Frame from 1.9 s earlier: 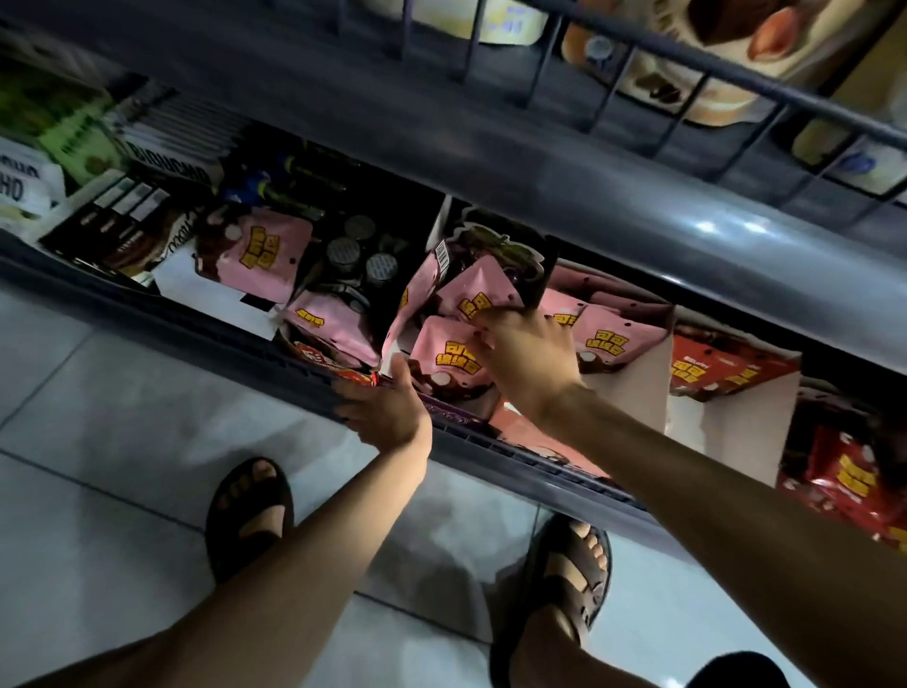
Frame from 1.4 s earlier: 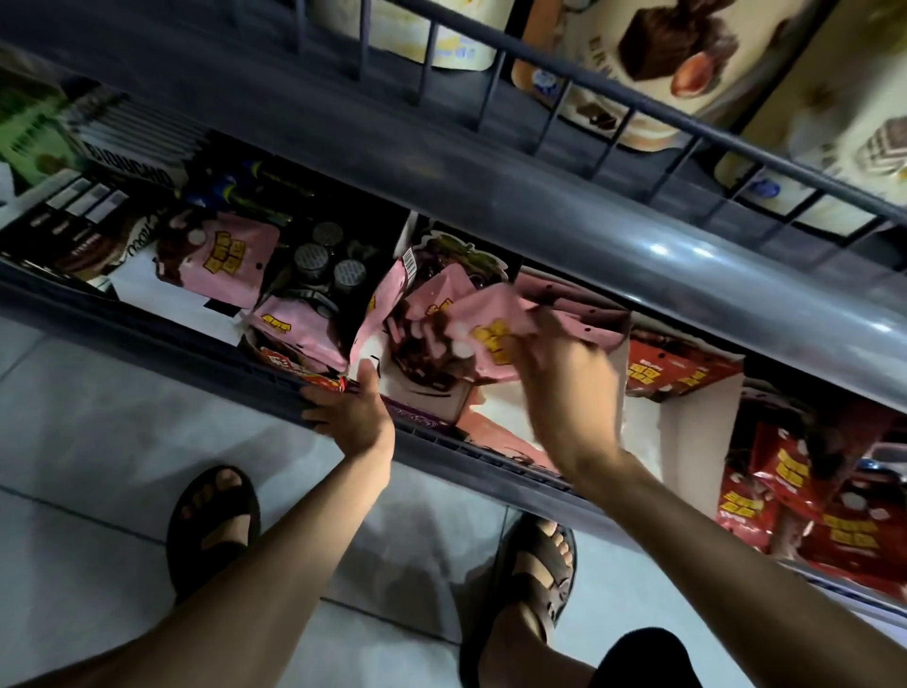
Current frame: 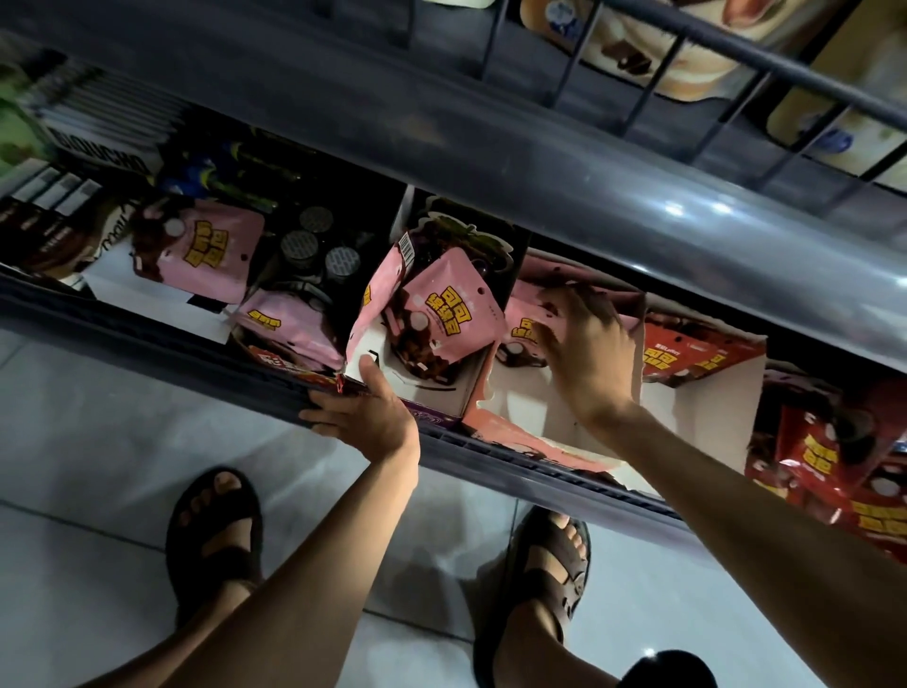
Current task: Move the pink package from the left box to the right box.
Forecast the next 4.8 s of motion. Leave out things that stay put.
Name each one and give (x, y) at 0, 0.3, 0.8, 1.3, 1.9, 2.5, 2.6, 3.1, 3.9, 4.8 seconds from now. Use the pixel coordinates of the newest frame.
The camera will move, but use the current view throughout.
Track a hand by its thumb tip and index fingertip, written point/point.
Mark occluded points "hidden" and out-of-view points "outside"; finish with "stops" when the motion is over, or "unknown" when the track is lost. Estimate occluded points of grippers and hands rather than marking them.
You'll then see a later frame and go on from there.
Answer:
pink snack packet: (446, 315) (446, 315) (429, 330) (525, 336) (574, 377) (564, 370) (563, 362) (567, 355) (584, 355) (584, 355)
pink snack packet: (377, 295) (377, 295) (377, 295) (377, 295) (377, 295) (399, 362) (400, 360) (406, 355) (399, 359) (398, 316)
left hand: (369, 357)/(320, 391) (368, 356)/(319, 391) (371, 356)/(321, 389) (370, 377)/(316, 389) (372, 376)/(320, 384) (369, 368)/(315, 389) (373, 360)/(313, 391) (377, 358)/(321, 394) (365, 353)/(323, 386) (331, 374)/(316, 387)
right hand: (537, 328)/(546, 299) (469, 324)/(482, 266) (454, 319)/(460, 322) (554, 339)/(552, 333) (592, 358)/(578, 339) (592, 353)/(575, 337) (596, 346)/(579, 329) (595, 345)/(591, 334) (440, 409)/(432, 335) (422, 365)/(406, 339)

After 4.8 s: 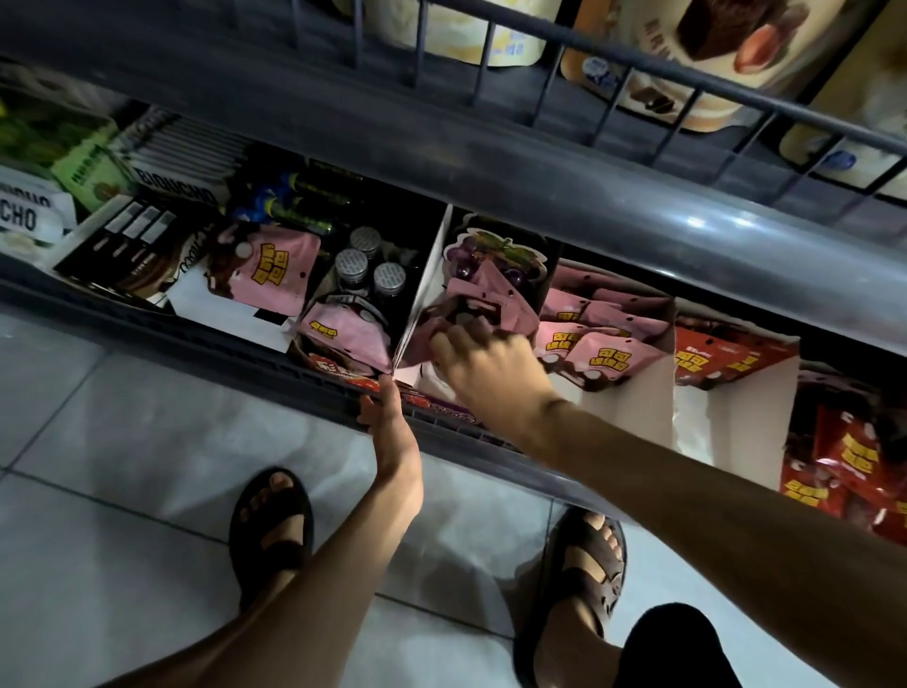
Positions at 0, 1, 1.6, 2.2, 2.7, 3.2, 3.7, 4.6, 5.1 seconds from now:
pink snack packet: (446, 323) (569, 401) (561, 356) (548, 360) stops
pink snack packet: (479, 306) (479, 306) (479, 306) (479, 306) (479, 306) (479, 306) (473, 326) (587, 380) (591, 379)
left hand: (381, 379)/(364, 392) (417, 375)/(365, 397) (415, 376)/(368, 398) (417, 362)/(373, 395) (420, 376)/(367, 397) stops
right hand: (466, 368)/(451, 345) (587, 393)/(584, 383) (579, 344)/(575, 334) (574, 333)/(560, 328) (550, 340)/(543, 308) (479, 310)/(457, 263) (492, 311)/(488, 306) (606, 362)/(594, 341) (617, 361)/(609, 347)

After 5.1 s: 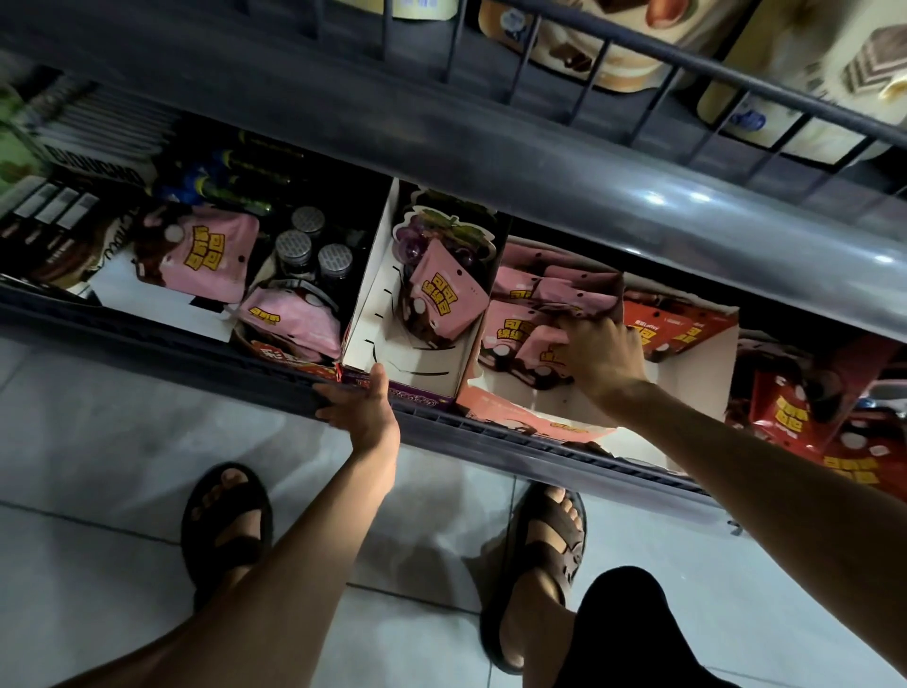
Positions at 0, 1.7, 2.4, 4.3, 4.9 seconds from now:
pink snack packet: (442, 294) (555, 336) (498, 356) hidden hidden
pink snack packet: (289, 318) (289, 318) (289, 318) (288, 314) (390, 257)
left hand: (373, 360)/(321, 382) (376, 361)/(321, 384) (372, 361)/(321, 386) (387, 371)/(296, 374) (388, 367)/(299, 372)
right hand: (568, 335)/(560, 322) (573, 347)/(553, 339) (513, 372)/(492, 353) (321, 332)/(321, 324) (431, 264)/(432, 256)

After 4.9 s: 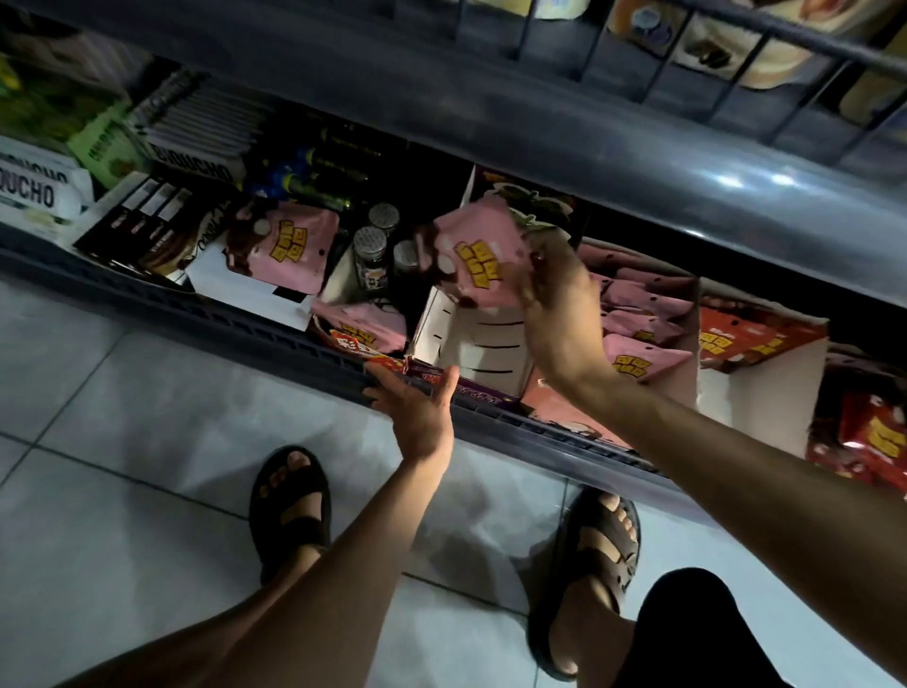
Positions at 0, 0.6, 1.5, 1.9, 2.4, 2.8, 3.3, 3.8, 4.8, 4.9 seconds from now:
pink snack packet: (471, 255) (629, 375) (611, 391) (605, 376) (610, 376) (614, 385) hidden hidden hidden hidden
pink snack packet: (361, 323) (361, 323) (361, 323) (361, 323) (361, 323) (361, 323) (361, 323) (361, 312) (644, 354) (634, 364)
right hand: (514, 263)/(514, 255) (673, 366)/(661, 359) (637, 384)/(622, 351) (633, 379)/(620, 337) (623, 383)/(635, 341) (656, 372)/(648, 342) (551, 342)/(543, 331) (380, 298)/(387, 289) (710, 340)/(690, 332) (687, 352)/(670, 342)

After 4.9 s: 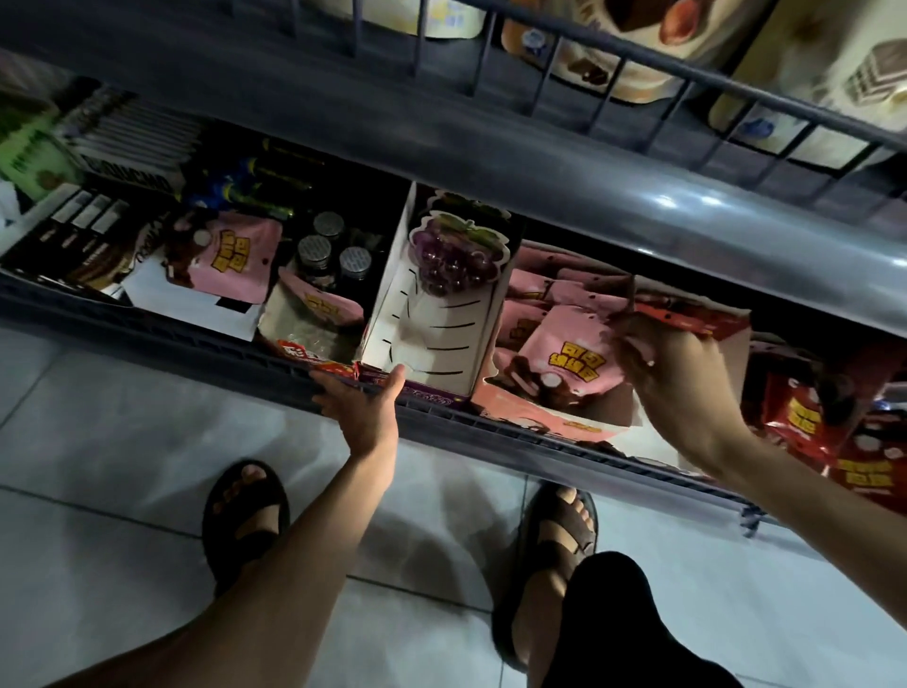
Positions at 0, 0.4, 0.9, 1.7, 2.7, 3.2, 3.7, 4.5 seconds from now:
pink snack packet: (567, 357) (523, 379) (515, 371) (518, 377) stops
pink snack packet: (320, 299) (320, 299) (320, 299) (320, 299) (319, 282) (600, 334) (575, 370) (557, 391)
left hand: (400, 365)/(314, 374) (399, 366)/(315, 374) (401, 365)/(316, 375) (401, 367)/(316, 373) (405, 365)/(318, 374) (425, 370)/(331, 370) (433, 372)/(341, 371) (434, 373)/(342, 372)
right hand: (613, 344)/(598, 336) (531, 374)/(534, 358) (533, 374)/(536, 355) (509, 362)/(532, 360) (341, 291)/(318, 283) (639, 360)/(622, 336) (589, 367)/(558, 364) (594, 403)/(561, 395)

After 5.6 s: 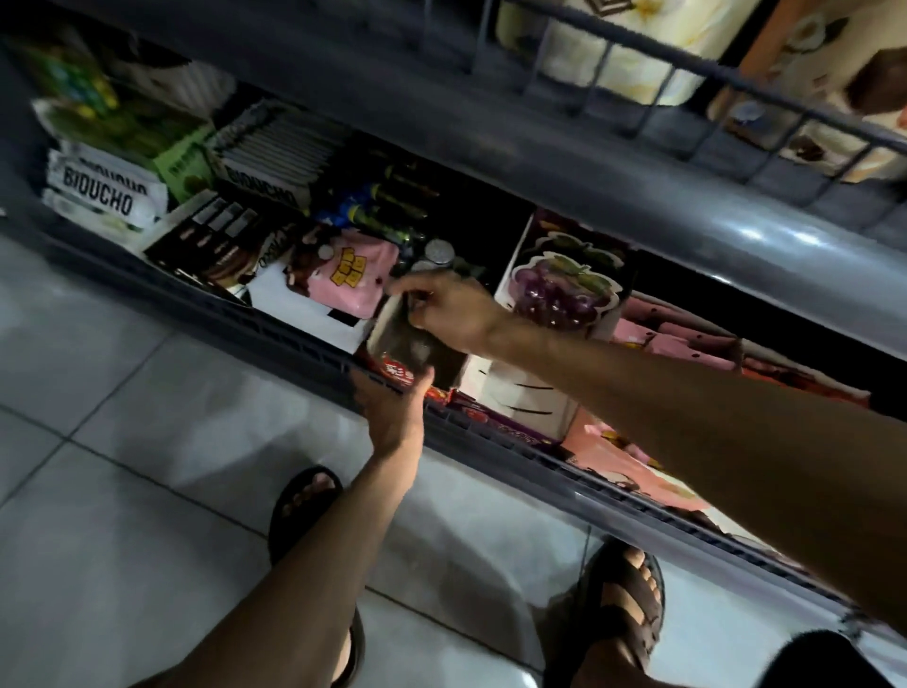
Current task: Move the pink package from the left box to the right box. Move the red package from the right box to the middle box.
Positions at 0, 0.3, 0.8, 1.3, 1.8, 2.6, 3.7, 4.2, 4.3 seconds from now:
pink snack packet: (343, 270) (338, 269) (418, 268) (742, 416) (673, 435) hidden (608, 423) hidden hidden
left hand: (427, 365)/(352, 364) (429, 373)/(351, 362) (443, 379)/(368, 377) (528, 403)/(434, 394) (525, 410)/(437, 400) (525, 410)/(439, 403) (528, 412)/(442, 402) (681, 489)/(681, 474) (780, 542)/(814, 548)
right hand: (413, 310)/(382, 288) (363, 291)/(358, 284) (449, 286)/(448, 262) (771, 430)/(794, 452) (700, 444)/(695, 437) unknown

